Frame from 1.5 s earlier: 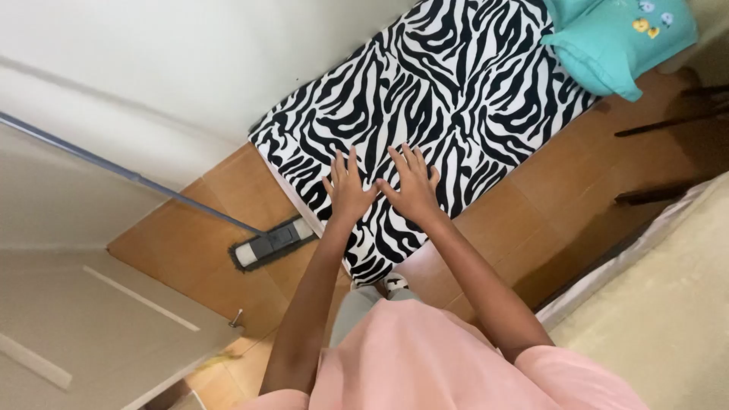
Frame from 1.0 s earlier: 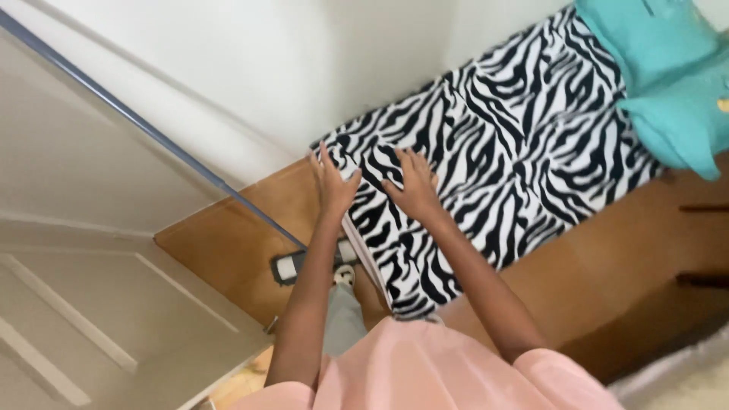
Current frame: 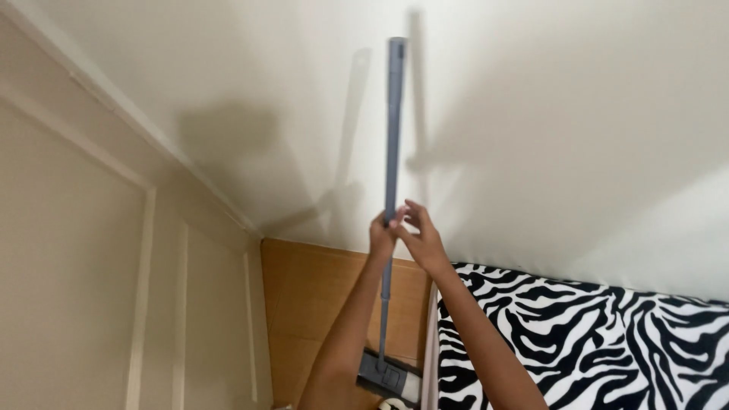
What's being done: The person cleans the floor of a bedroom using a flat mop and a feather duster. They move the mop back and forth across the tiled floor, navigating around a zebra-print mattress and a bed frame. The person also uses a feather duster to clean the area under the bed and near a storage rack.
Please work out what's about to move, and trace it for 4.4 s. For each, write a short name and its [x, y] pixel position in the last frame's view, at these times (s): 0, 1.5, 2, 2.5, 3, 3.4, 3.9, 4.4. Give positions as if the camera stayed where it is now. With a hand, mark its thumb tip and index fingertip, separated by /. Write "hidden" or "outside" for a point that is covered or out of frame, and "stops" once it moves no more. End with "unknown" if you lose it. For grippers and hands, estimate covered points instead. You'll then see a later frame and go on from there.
grey flat mop: [387, 273] outside outside outside outside outside outside outside
left hand: [402, 211]/[403, 217] outside outside outside outside outside outside outside

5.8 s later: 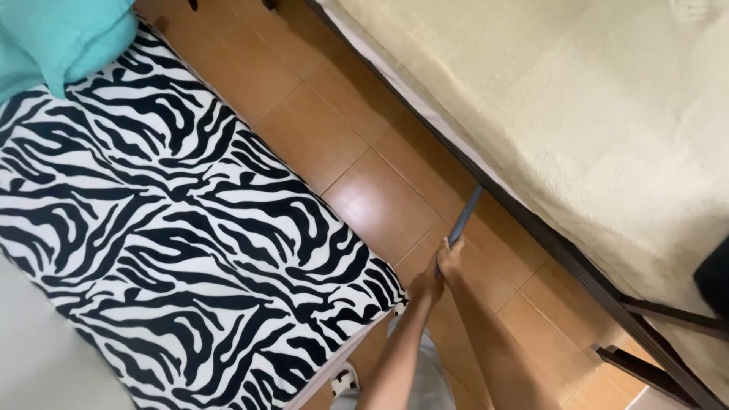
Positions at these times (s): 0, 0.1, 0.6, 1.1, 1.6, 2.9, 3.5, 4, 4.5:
grey flat mop: [467, 212] [469, 215] [389, 314] [337, 313] [391, 137] [280, 196] [228, 63] [306, 183] [325, 153]
left hand: [443, 275]/[436, 250] [437, 293]/[429, 265] outside outside [401, 246]/[387, 240] [312, 380]/[331, 377] [296, 164]/[316, 164] unknown
right hand: [445, 238]/[457, 234] [441, 248]/[452, 248] outside/[349, 408] outside [382, 189]/[394, 161] [293, 299]/[312, 258] [275, 134]/[285, 104] [332, 261]/[330, 228] [357, 208]/[352, 199]

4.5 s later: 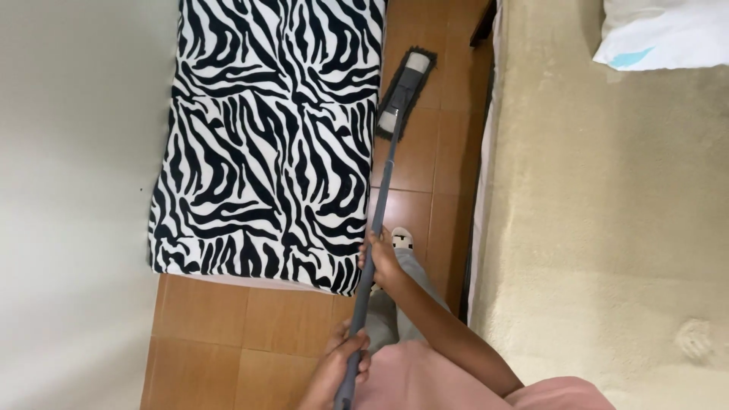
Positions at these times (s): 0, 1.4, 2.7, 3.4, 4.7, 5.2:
grey flat mop: [383, 196] outside outside outside outside outside
left hand: [363, 333]/[361, 323] [396, 5]/[392, 4] outside outside [283, 56]/[290, 36] outside
right hand: [370, 232]/[373, 223] outside/[399, 9] outside outside [337, 17]/[335, 22] outside

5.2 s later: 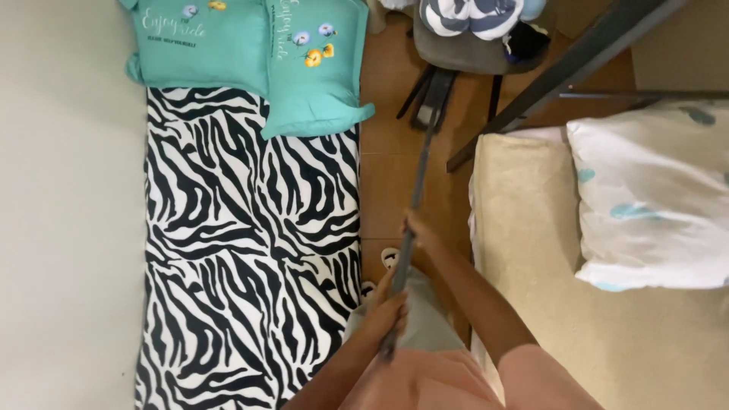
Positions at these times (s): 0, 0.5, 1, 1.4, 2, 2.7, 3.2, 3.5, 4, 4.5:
grey flat mop: [418, 184] [445, 153] [396, 289] [409, 231] [442, 163] [363, 336] [407, 356] [403, 404] outside outside
left hand: [406, 296]/[399, 266] [445, 243]/[429, 214] outside/[343, 405] [367, 311]/[366, 289] [417, 209]/[413, 198] outside outside outside outside outside
right hand: [401, 214]/[402, 221] [441, 181]/[445, 174] [369, 318]/[386, 297] [393, 231]/[412, 217] [437, 173]/[422, 181] [346, 340]/[342, 346] [406, 345]/[402, 344] [395, 383]/[395, 381] outside [394, 405]/[392, 402]

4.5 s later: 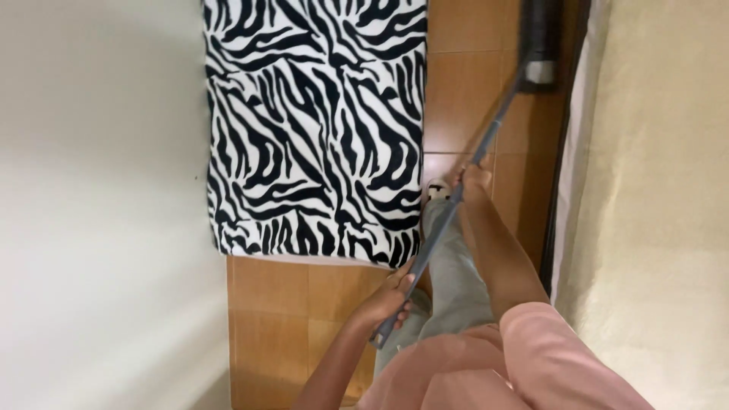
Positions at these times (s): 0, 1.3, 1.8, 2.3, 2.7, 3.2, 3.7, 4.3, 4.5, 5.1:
grey flat mop: [485, 142] [361, 220] [308, 260] [438, 265] [416, 338] outside outside outside [331, 389] [291, 360]
left hand: [413, 280]/[416, 263] [274, 295]/[273, 313] [184, 344]/[166, 367] [372, 319]/[364, 334] [348, 379]/[380, 327] outside/[345, 394] outside/[348, 386] outside [271, 395]/[272, 403] [142, 395]/[180, 371]
right hand: [468, 165]/[466, 163] [326, 243]/[337, 246] [254, 280]/[263, 279] [398, 289]/[390, 286] [370, 387]/[363, 379] outside outside [291, 409]/[289, 396] [294, 383]/[305, 373] [282, 319]/[304, 321]

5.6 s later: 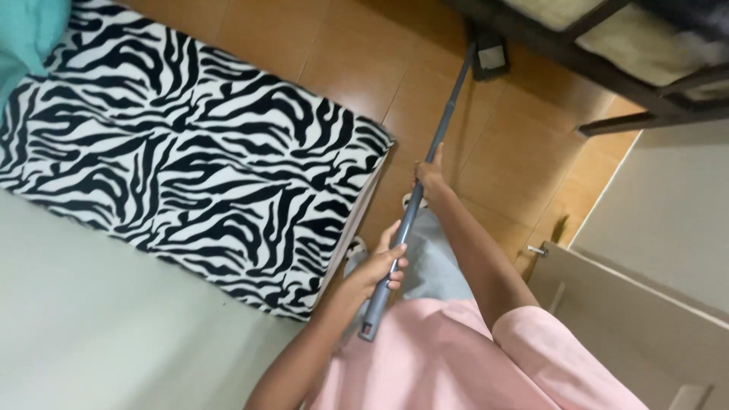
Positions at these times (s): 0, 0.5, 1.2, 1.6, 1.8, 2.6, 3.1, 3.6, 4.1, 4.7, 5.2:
grey flat mop: [442, 129] [477, 106] [410, 227] [436, 204] [483, 166] [546, 152] [477, 208] [473, 213] [483, 207] [494, 195] [499, 191]
left hand: [405, 244]/[401, 223] [448, 223]/[441, 201] [333, 362]/[335, 328] [376, 338]/[372, 307] [442, 284]/[433, 255] [501, 263]/[493, 234] [410, 327]/[407, 295] [408, 336]/[404, 302] [423, 331]/[419, 299] [440, 322]/[433, 291] [446, 316]/[438, 286]
right hand: [417, 164]/[444, 144] [448, 148]/[471, 125] [366, 256]/[398, 240] [396, 237]/[425, 222] [446, 203]/[475, 181] [504, 181]/[526, 175] [434, 237]/[459, 229] [429, 241]/[452, 232] [441, 236]/[462, 227] [450, 228]/[472, 218] [458, 224]/[480, 214]

